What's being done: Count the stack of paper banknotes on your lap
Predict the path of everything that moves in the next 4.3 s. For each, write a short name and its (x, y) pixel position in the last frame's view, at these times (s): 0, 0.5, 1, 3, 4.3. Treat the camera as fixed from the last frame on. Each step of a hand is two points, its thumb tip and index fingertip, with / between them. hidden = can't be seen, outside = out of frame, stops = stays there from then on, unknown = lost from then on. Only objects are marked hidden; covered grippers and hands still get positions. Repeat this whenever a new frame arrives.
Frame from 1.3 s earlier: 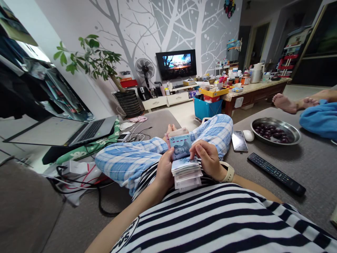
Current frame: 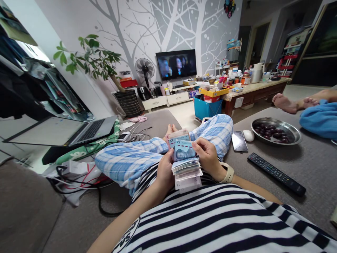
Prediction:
left hand: (177, 148)/(180, 149) (179, 150)/(179, 152) (179, 150)/(179, 152) (177, 150)/(176, 155) (181, 150)/(178, 152)

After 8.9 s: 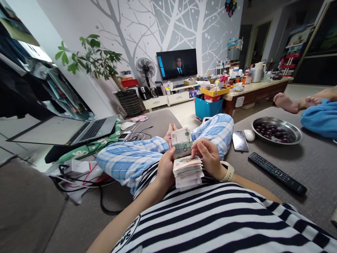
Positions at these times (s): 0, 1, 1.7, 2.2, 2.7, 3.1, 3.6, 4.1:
left hand: (178, 148)/(179, 150) (179, 145)/(180, 148) (179, 149)/(180, 151) (179, 150)/(178, 153) (178, 151)/(176, 153) (179, 151)/(179, 151) (179, 152)/(175, 156) (179, 152)/(177, 154)

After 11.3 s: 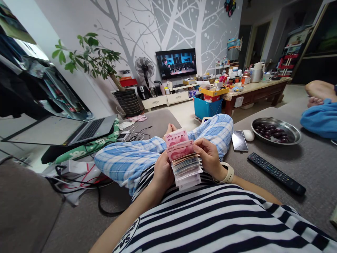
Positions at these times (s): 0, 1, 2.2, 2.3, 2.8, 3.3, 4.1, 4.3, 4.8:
left hand: (177, 150)/(178, 149) (177, 149)/(177, 151) (176, 151)/(178, 153) (176, 152)/(178, 153) (181, 157)/(182, 154) (179, 157)/(179, 157) (177, 148)/(177, 154) (179, 150)/(179, 150) (178, 148)/(178, 153)

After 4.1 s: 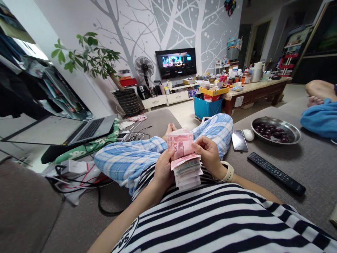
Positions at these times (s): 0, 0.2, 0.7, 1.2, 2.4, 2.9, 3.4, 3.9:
left hand: (177, 147)/(177, 153) (179, 150)/(179, 149) (178, 148)/(178, 152) (177, 153)/(180, 153) (177, 156)/(181, 154) (176, 152)/(181, 152) (175, 148)/(179, 150) (179, 149)/(180, 148)

